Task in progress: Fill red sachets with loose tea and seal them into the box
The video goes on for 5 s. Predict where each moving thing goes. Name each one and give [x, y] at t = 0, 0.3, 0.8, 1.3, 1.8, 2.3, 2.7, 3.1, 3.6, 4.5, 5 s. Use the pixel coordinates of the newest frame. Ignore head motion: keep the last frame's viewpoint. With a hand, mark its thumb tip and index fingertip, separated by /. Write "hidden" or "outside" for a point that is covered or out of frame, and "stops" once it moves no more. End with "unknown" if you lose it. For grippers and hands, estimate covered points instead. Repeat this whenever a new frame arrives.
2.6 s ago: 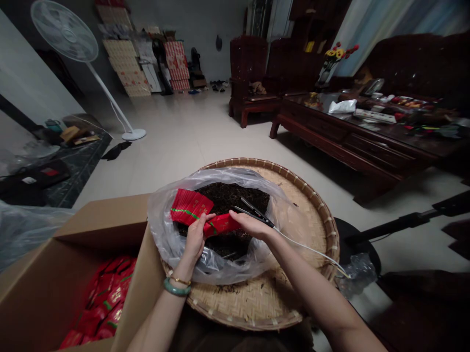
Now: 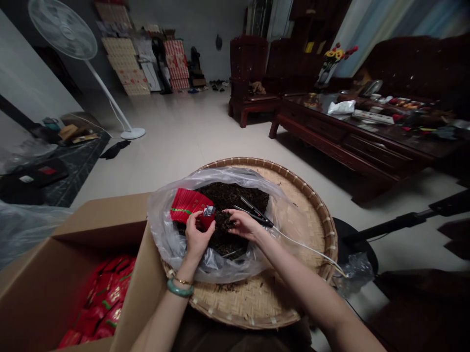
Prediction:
handful of loose tea: [226, 221] [230, 220] [230, 223] [230, 217] [236, 207] [221, 210] [223, 212] [219, 212] [216, 212] hidden hidden
right hand: [229, 219]/[224, 212] [235, 208]/[227, 211] [229, 213]/[222, 214] [234, 208]/[226, 210] [238, 196]/[229, 201] [220, 206]/[216, 205] [227, 221]/[213, 214] [225, 217]/[212, 213] [223, 216]/[211, 211] [219, 215]/[209, 213] [223, 220]/[212, 222]

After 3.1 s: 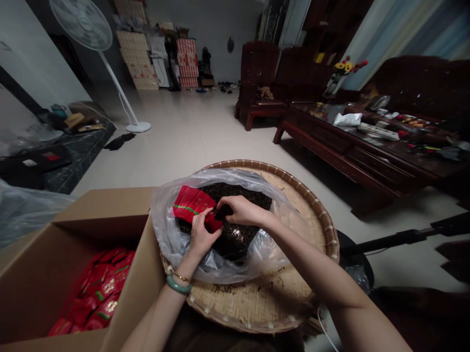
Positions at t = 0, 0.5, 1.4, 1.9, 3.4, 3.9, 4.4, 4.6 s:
red tea sachet: [213, 221] [213, 221] [212, 220] [212, 221] [226, 224] [220, 232] [215, 226] [215, 226]
black handheld heat sealer: [262, 214] [262, 214] [262, 214] [262, 214] [262, 214] [262, 214] [252, 212] [253, 209]
left hand: [220, 226]/[213, 209] [221, 226]/[213, 209] [220, 225]/[212, 209] [219, 224]/[212, 209] [228, 233]/[224, 230] [229, 236]/[226, 225] [224, 228]/[222, 221] [224, 228]/[222, 222]
right hand: [228, 217]/[216, 212] [226, 216]/[215, 210] [223, 215]/[214, 212] [226, 220]/[215, 221] [223, 203]/[232, 214] [215, 214]/[220, 219] [249, 220]/[250, 203] [249, 217]/[249, 201]

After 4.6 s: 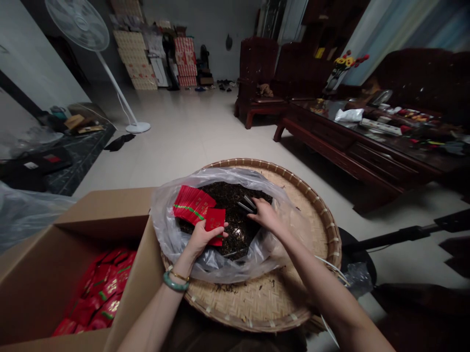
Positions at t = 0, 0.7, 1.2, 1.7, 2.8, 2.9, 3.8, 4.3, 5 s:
red tea sachet: hidden hidden hidden hidden hidden hidden [206, 209] [196, 217] [218, 215]
black handheld heat sealer: [253, 208] [233, 213] [232, 213] [231, 213] [256, 212] stops
left hand: [225, 227]/[223, 222] [223, 225]/[226, 224] [213, 215]/[225, 219] [214, 216]/[226, 219] [218, 218]/[228, 227] [218, 218]/[228, 227] [218, 218]/[220, 221] [218, 219]/[215, 221] [221, 221]/[222, 217]
right hand: [249, 216]/[250, 200] [230, 218]/[225, 211] [229, 218]/[226, 210] [228, 218]/[225, 212] [221, 211]/[224, 217] [223, 212]/[224, 217] [209, 211]/[212, 199] [210, 208]/[208, 206] [230, 210]/[226, 198]

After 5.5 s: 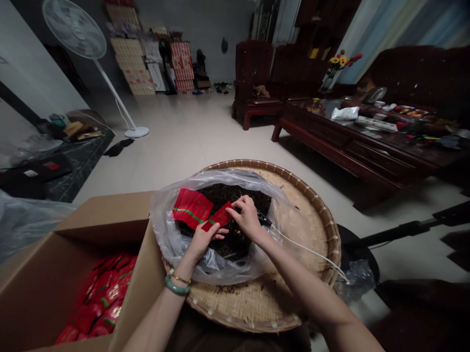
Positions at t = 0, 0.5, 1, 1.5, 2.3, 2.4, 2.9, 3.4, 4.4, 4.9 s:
red tea sachet: [218, 218] [218, 222] [222, 218] [220, 221] [208, 217] stops
handful of loose tea: hidden hidden hidden hidden hidden hidden hidden [226, 224] [228, 216] [231, 214]
left hand: [221, 223]/[221, 219] [212, 217]/[218, 213] [211, 217]/[216, 213] [221, 225]/[212, 207] [214, 221]/[205, 211] [213, 221]/[203, 211] stops
right hand: [228, 208]/[229, 209] [220, 220]/[219, 218] [225, 219]/[220, 218] [229, 209]/[221, 222] [232, 239]/[218, 216] [227, 241]/[215, 219] [223, 239]/[216, 222] [228, 231]/[222, 224] [232, 208]/[223, 213] [234, 206]/[226, 208]

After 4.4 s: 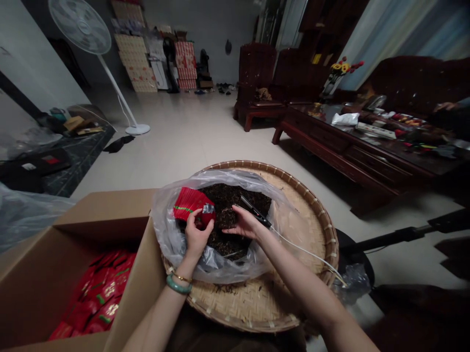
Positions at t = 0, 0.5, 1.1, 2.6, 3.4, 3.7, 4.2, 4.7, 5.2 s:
handful of loose tea: [228, 218] [232, 216] [234, 212] [221, 209] [220, 213] [218, 213] [219, 212] hidden hidden
left hand: [212, 221]/[202, 212] [212, 222]/[202, 212] [213, 222]/[203, 212] [215, 225]/[210, 214] stops
right hand: [233, 209]/[224, 214] [234, 208]/[227, 209] [238, 205]/[228, 204] [229, 212]/[214, 203] [227, 217]/[212, 206] [223, 217]/[213, 212] [224, 216]/[216, 211] [221, 220]/[214, 214] [232, 234]/[229, 228]

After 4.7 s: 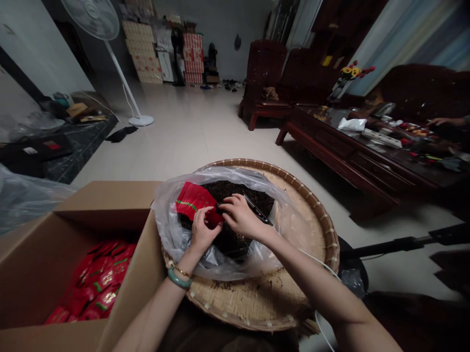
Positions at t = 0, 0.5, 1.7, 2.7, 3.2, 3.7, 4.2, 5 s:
red tea sachet: [213, 217] [212, 217] [212, 217] [214, 216] [213, 218] [212, 218] [227, 220] [222, 227]
left hand: [219, 221]/[214, 209] [219, 220]/[212, 208] [219, 221]/[213, 208] [219, 220]/[213, 208] [219, 221]/[214, 208] [220, 222]/[213, 208] [228, 229]/[225, 218] [228, 230]/[227, 221]
right hand: [224, 215]/[217, 209] [233, 230]/[230, 224] [226, 210]/[222, 202] [225, 211]/[218, 206] [223, 209]/[218, 207] [221, 219]/[220, 216] [238, 213]/[236, 213] [231, 227]/[227, 221]

